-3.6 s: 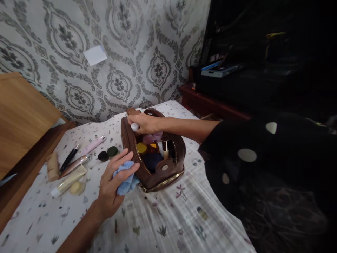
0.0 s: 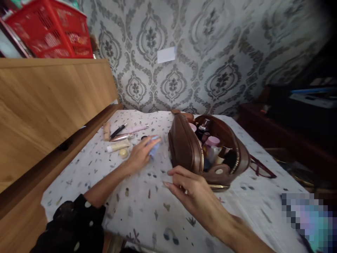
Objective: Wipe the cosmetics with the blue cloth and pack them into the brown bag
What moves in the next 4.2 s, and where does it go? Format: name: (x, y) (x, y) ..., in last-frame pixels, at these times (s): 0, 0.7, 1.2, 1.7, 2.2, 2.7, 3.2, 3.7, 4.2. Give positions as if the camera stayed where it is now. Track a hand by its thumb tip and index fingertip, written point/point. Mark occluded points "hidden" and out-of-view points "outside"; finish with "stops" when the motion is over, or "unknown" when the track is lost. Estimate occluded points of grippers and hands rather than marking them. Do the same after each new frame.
blue cloth: (154, 146) (115, 136) (117, 140) hidden hidden hidden (122, 159) (111, 155) (111, 155)
cream tube with white cap: (118, 146) (118, 146) (118, 146) (121, 146) (114, 144) (128, 154) (146, 172) stops
beige makeup tube: (107, 131) (103, 128) (118, 128) (112, 134) stops
black makeup pen: (118, 131) (118, 131) (118, 131) (118, 131) (118, 131) (118, 131) (118, 131) (121, 138) hidden
shiny rose-gold tube: (121, 138) (121, 138) (121, 138) (121, 138) (121, 138) (121, 138) (121, 138) (124, 140) (121, 145)
left hand: (147, 151)/(161, 139) (113, 133)/(115, 130) (116, 137)/(123, 134) (118, 140)/(122, 137) (115, 148)/(113, 146) (128, 159)/(128, 154) (127, 144)/(130, 143) (120, 143)/(121, 142) (118, 139)/(118, 137)
right hand: (167, 179)/(172, 192) (143, 170)/(142, 171) (143, 171)/(141, 173) (144, 172)/(142, 173) (144, 172)/(142, 174) (142, 172)/(141, 171) (142, 165)/(144, 169) (145, 161)/(146, 169) (144, 162)/(146, 169)

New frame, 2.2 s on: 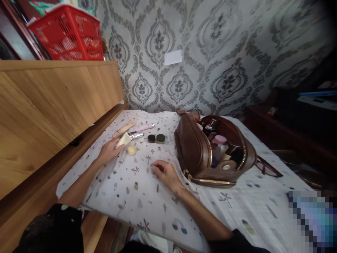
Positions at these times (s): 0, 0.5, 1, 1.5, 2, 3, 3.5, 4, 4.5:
blue cloth: hidden hidden (132, 154) (122, 150) (122, 150) hidden hidden (170, 158) (144, 151)
cream tube with white cap: (124, 141) (138, 150) (156, 167) (158, 167) (158, 167) (160, 165) (160, 164) (164, 169) (155, 163)
black makeup pen: (132, 134) (132, 134) (132, 134) (129, 136) hidden hidden hidden (123, 140) (123, 140)
shiny rose-gold tube: (135, 136) (135, 136) (135, 136) (133, 137) (130, 142) stops
left hand: (124, 145)/(122, 143) (138, 155)/(137, 151) (136, 141)/(139, 141) (128, 141)/(128, 140) (126, 137)/(125, 135) (144, 130)/(142, 127) (145, 128)/(147, 123) (170, 163)/(176, 154) (150, 143)/(149, 148)
right hand: (153, 167)/(151, 169) (151, 167)/(150, 167) (152, 160)/(153, 164) (155, 157)/(155, 165) (155, 157)/(155, 164) (155, 161)/(158, 163) (157, 157)/(159, 157) (160, 153)/(157, 156) (155, 157)/(154, 161)

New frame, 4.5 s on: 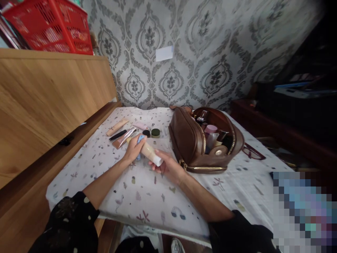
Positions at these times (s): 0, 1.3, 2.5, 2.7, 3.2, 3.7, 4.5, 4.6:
blue cloth: (140, 144) (139, 146) (134, 149) (134, 148) (140, 143) (143, 149) (150, 152) (150, 152)
cream tube with white cap: (151, 154) (149, 153) (147, 150) (147, 150) (147, 153) (144, 158) (153, 154) (153, 154)
left hand: (146, 136)/(144, 142) (143, 145)/(142, 150) (145, 140)/(140, 146) (144, 138)/(139, 145) (145, 140)/(142, 145) (150, 153)/(149, 155) (156, 160)/(159, 145) (155, 159)/(159, 145)
right hand: (152, 149)/(150, 153) (154, 150)/(152, 148) (155, 151)/(157, 143) (155, 152)/(156, 144) (152, 155)/(155, 148) (150, 159)/(149, 150) (153, 153)/(157, 151) (154, 152)/(157, 152)

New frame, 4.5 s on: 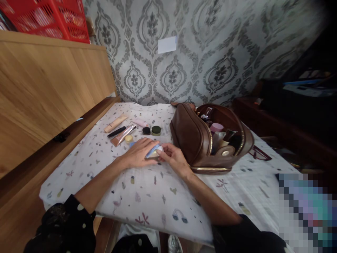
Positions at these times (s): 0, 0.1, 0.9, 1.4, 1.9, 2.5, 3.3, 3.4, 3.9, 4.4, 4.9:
blue cloth: (151, 150) (151, 150) (150, 149) (132, 142) (136, 145) (149, 141) (140, 144) stops
cream tube with white cap: (154, 153) (154, 153) (154, 151) (152, 150) (158, 149) (153, 137) (153, 142) stops
left hand: (157, 160)/(160, 144) (156, 158)/(160, 143) (155, 153)/(158, 144) (152, 154)/(156, 142) (154, 152)/(161, 143) (150, 142)/(154, 133) (141, 132)/(145, 126) (142, 133)/(145, 128) (143, 132)/(145, 131) (143, 133)/(145, 133) (144, 134)/(146, 134)
right hand: (155, 152)/(158, 150) (155, 152)/(158, 151) (158, 146)/(160, 148) (157, 150)/(157, 145) (158, 146)/(160, 148) (161, 144)/(163, 146) (159, 145)/(160, 149) (160, 144)/(161, 149) (158, 150)/(161, 144) (160, 145)/(161, 145) (162, 142)/(163, 148)

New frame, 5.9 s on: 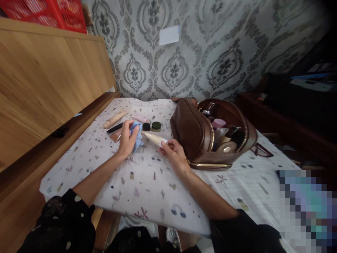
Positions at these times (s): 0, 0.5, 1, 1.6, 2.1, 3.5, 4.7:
blue cloth: (136, 135) (150, 150) (138, 152) (139, 146) (145, 143) (135, 144) (140, 137)
cream tube with white cap: (155, 139) (154, 147) (149, 147) (148, 148) (153, 146) (147, 146) (146, 149)
left hand: (138, 127)/(136, 124) (152, 142)/(150, 143) (145, 133)/(141, 142) (146, 134)/(142, 129) (145, 133)/(146, 132) (141, 128)/(132, 139) (140, 128)/(137, 134)
right hand: (160, 140)/(164, 144) (153, 146)/(158, 150) (151, 152)/(153, 146) (152, 155)/(150, 147) (153, 150)/(154, 145) (154, 149)/(154, 141) (151, 151)/(156, 149)

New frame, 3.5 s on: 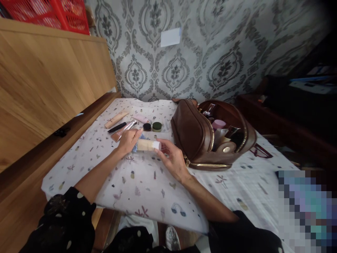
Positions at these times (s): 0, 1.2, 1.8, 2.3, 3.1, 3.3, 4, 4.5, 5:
blue cloth: (136, 144) (141, 137) (158, 147) (149, 145) (156, 148) (157, 148) (154, 144) (153, 144) (149, 143)
cream tube with white cap: (148, 145) (147, 149) (153, 146) (157, 144) (164, 146) (164, 148) (159, 145) (158, 145) (157, 145)
left hand: (142, 128)/(133, 139) (141, 128)/(138, 134) (159, 150)/(163, 142) (152, 144)/(151, 138) (160, 149)/(161, 139) (163, 156)/(163, 141) (157, 149)/(160, 138) (156, 146)/(156, 139) (155, 142)/(153, 142)
right hand: (155, 149)/(155, 141) (153, 151)/(157, 149) (158, 143)/(161, 144) (157, 144)/(159, 140) (162, 141)/(161, 140) (162, 140)/(160, 142) (159, 143)/(159, 139) (160, 141)/(162, 142) (158, 143)/(161, 144)

